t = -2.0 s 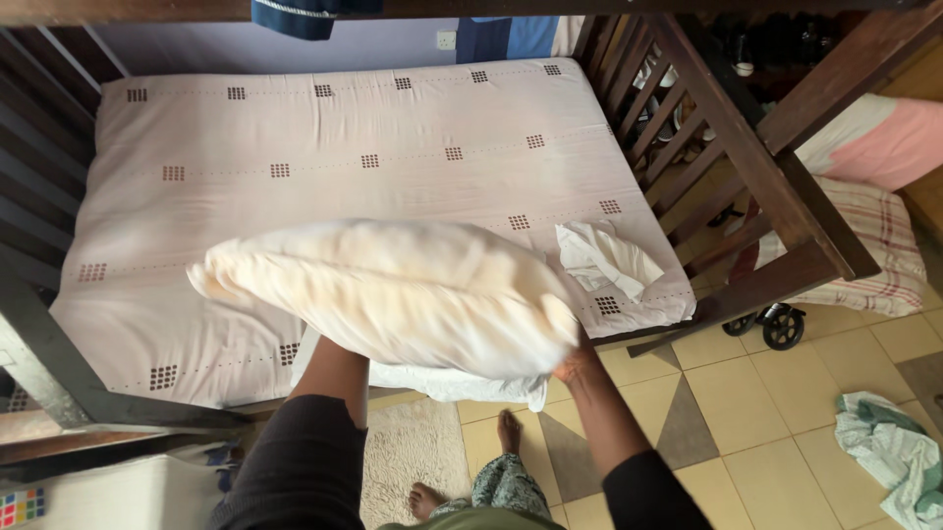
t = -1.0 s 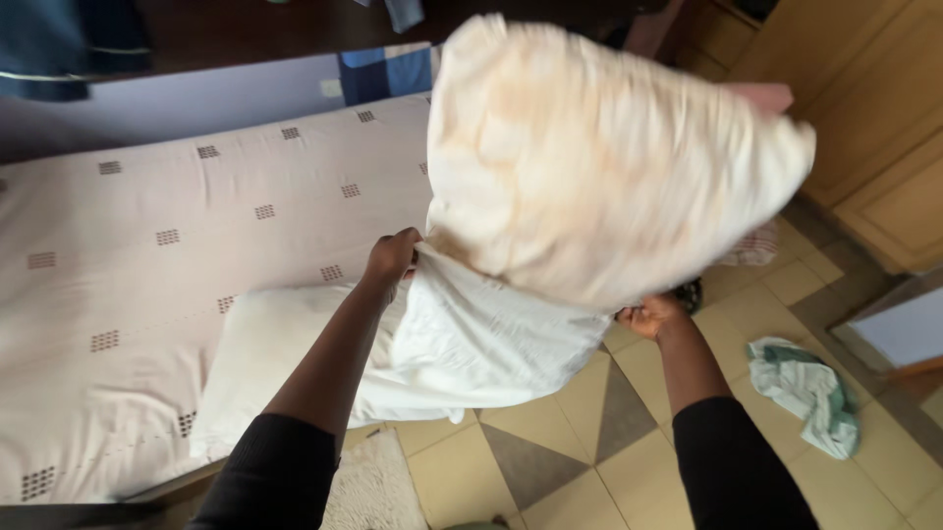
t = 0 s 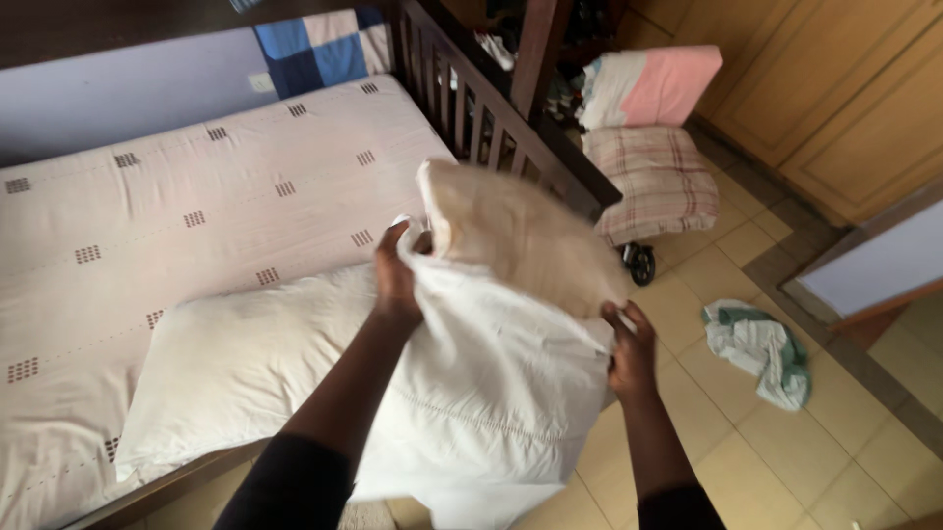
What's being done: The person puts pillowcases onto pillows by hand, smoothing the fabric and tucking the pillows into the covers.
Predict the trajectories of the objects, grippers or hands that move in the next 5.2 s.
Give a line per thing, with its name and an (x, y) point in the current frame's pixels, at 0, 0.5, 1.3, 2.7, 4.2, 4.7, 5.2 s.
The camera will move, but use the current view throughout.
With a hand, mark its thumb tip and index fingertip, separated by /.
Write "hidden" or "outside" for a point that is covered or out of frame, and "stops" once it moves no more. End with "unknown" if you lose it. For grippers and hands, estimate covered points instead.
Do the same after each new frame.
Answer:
stained cream pillow: (516, 250) (536, 255) (492, 430) (424, 281) outside outside outside
white embroidered pillowcase: (486, 390) (457, 366) (461, 299) (418, 415) outside outside outside
left hand: (399, 229)/(421, 236) (377, 275)/(382, 270) (383, 308)/(385, 305) (309, 380)/(327, 367) outside outside outside
right hand: (608, 321)/(607, 320) (586, 307)/(586, 305) (605, 353)/(604, 349) (510, 255)/(507, 252) (350, 449)/(350, 443) outside outside

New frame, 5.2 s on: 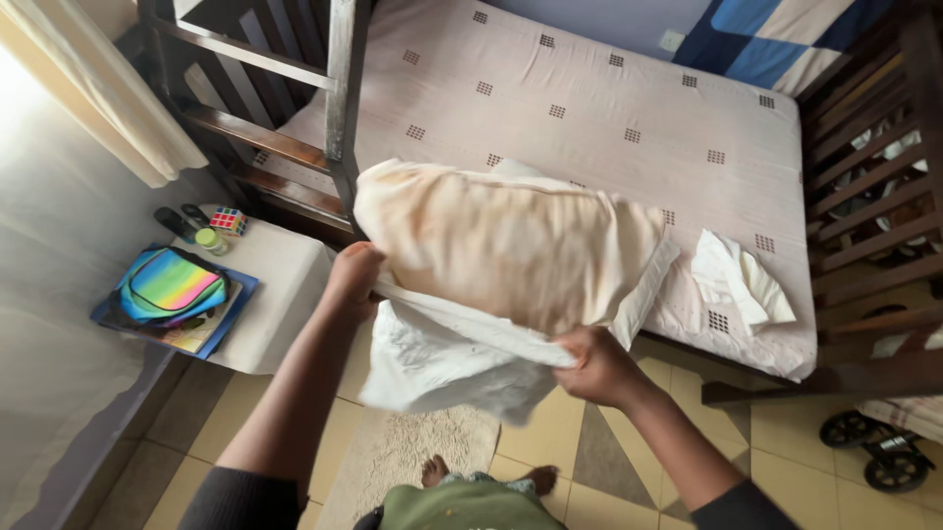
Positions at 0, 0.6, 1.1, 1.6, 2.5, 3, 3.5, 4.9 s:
stained cream pillow: (508, 247) (570, 265) (533, 280) (517, 262) (702, 2) (638, 114) (636, 228) (599, 217)
white embroidered pillowcase: (457, 358) (488, 325) (447, 340) (493, 350) (628, 116) (643, 163) (604, 171) (600, 177)
left hand: (384, 244)/(394, 242) (455, 223)/(458, 227) (441, 232)/(444, 239) (383, 232)/(393, 216) outside (531, 95)/(527, 103) (553, 191)/(553, 191) (514, 166)/(512, 172)
right hand: (558, 357)/(559, 362) (644, 348)/(645, 330) (581, 333)/(582, 334) (629, 292)/(620, 282) outside (743, 131)/(739, 141) (747, 251)/(743, 244) (697, 249)/(693, 257)

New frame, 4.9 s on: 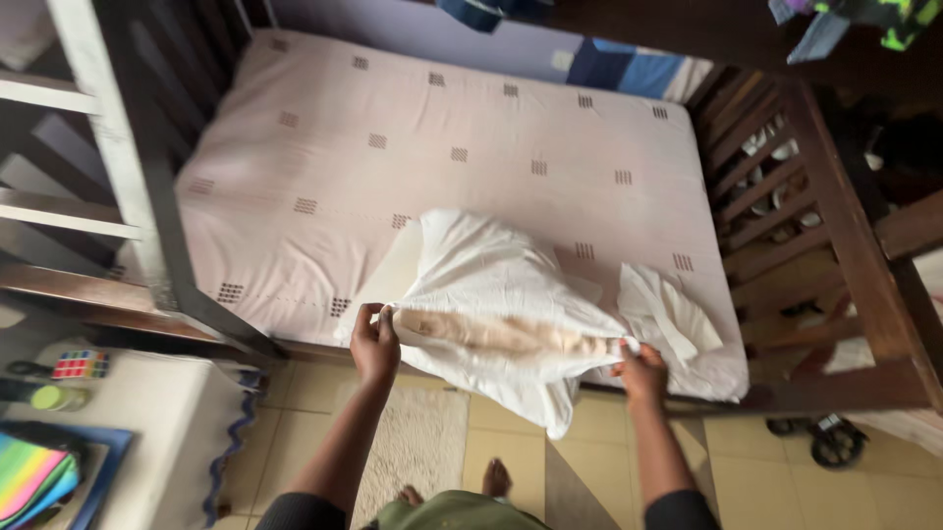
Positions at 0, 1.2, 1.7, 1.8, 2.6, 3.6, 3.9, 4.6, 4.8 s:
stained cream pillow: (501, 334) (477, 341) (552, 349) (546, 349) (538, 329) (493, 388) (539, 375) hidden hidden
white embroidered pillowcase: (494, 287) (482, 287) (484, 271) (486, 272) (500, 272) (485, 296) (499, 299) (499, 274) (492, 277)
left hand: (387, 307)/(387, 312) (434, 367)/(433, 362) (524, 419)/(502, 397) (521, 388)/(513, 359) (548, 428)/(533, 416) (554, 406)/(553, 392) (475, 401)/(467, 396) (453, 348)/(462, 345) (444, 350)/(443, 346)
right hand: (614, 340)/(613, 347) (495, 335)/(500, 321) (505, 308)/(500, 300) (504, 314)/(500, 307) (519, 308)/(516, 301) (548, 390)/(540, 391) (584, 388)/(578, 382) (463, 338)/(455, 321) (462, 366)/(457, 360)

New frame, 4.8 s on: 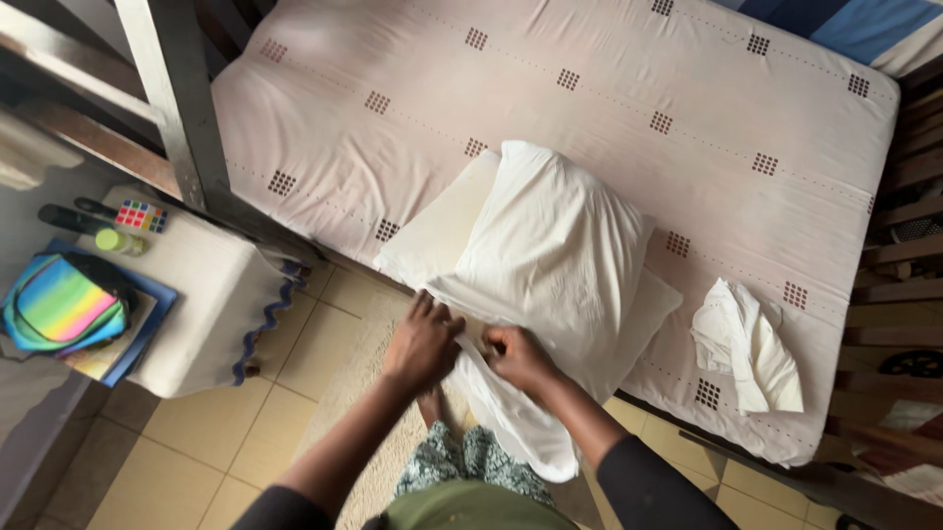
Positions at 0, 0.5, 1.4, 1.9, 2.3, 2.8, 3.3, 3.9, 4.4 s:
white embroidered pillowcase: (548, 272) (549, 268) (543, 277) (553, 272) (554, 268) (551, 262) (555, 272) (536, 275) (689, 305)
left hand: (465, 343)/(466, 336) (472, 318)/(444, 307) (460, 328)/(450, 309) (451, 319)/(451, 311) (477, 299)/(484, 283) (469, 302)/(471, 295) (436, 332)/(441, 334) (375, 289)/(373, 289) (523, 124)/(527, 99)
right hand: (482, 356)/(478, 346) (488, 345)/(473, 338) (603, 393)/(602, 383) (609, 341)/(616, 333) (537, 345)/(569, 330) (545, 290)/(557, 278) (628, 425)/(647, 430) (686, 410)/(677, 400) outside

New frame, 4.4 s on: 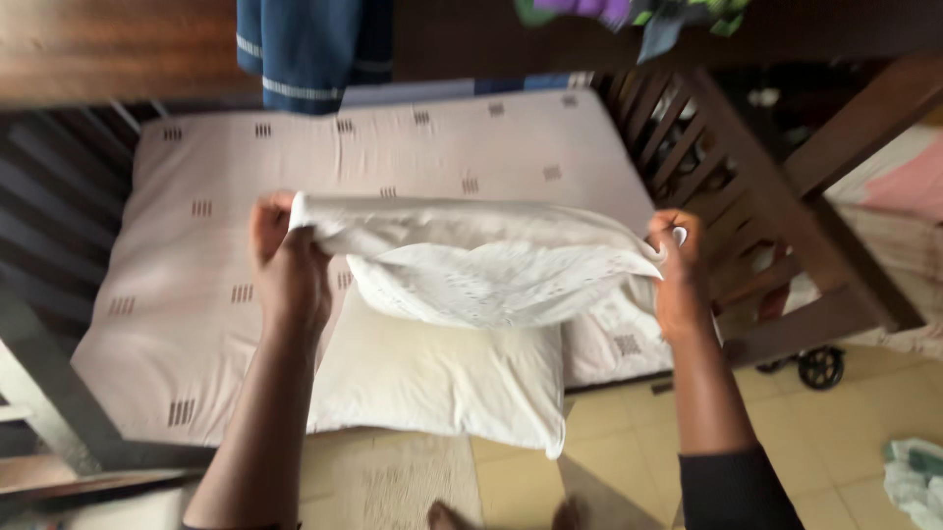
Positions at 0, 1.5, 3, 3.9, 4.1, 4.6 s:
white embroidered pillowcase: (486, 265) (429, 314) (430, 329) (741, 351) (889, 360) outside
left hand: (312, 222)/(300, 206) (439, 305)/(409, 285) (341, 352)/(295, 379) (671, 294)/(654, 287) (846, 309)/(823, 300) outside
right hand: (658, 225)/(658, 221) (451, 291)/(472, 257) (515, 316)/(529, 321) outside outside outside

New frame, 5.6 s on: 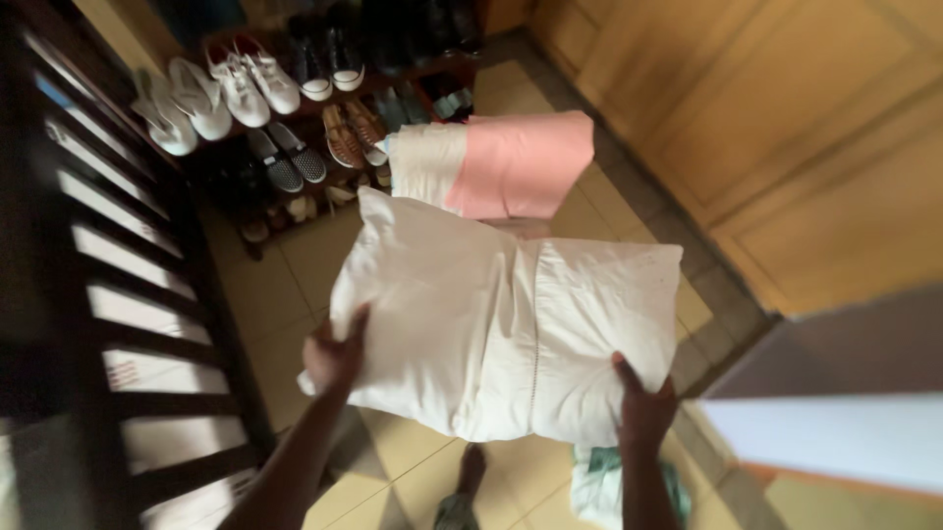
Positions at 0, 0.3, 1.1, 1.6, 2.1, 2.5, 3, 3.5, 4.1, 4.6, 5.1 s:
white embroidered pillowcase: (501, 324) (484, 276) (479, 275) (479, 275) (479, 275) (479, 275) hidden hidden hidden hidden hidden
crumpled white pillowcase: (94, 479) (94, 479) (94, 479) (94, 479) (94, 479) (94, 479) (94, 479) (94, 479) (94, 479) outside outside
left hand: (367, 317)/(345, 311) (416, 304)/(394, 294) (407, 308)/(389, 300) outside outside outside outside outside outside outside outside
right hand: (618, 360)/(640, 362) (564, 307)/(602, 286) (450, 299)/(452, 285) outside outside outside outside outside outside outside outside

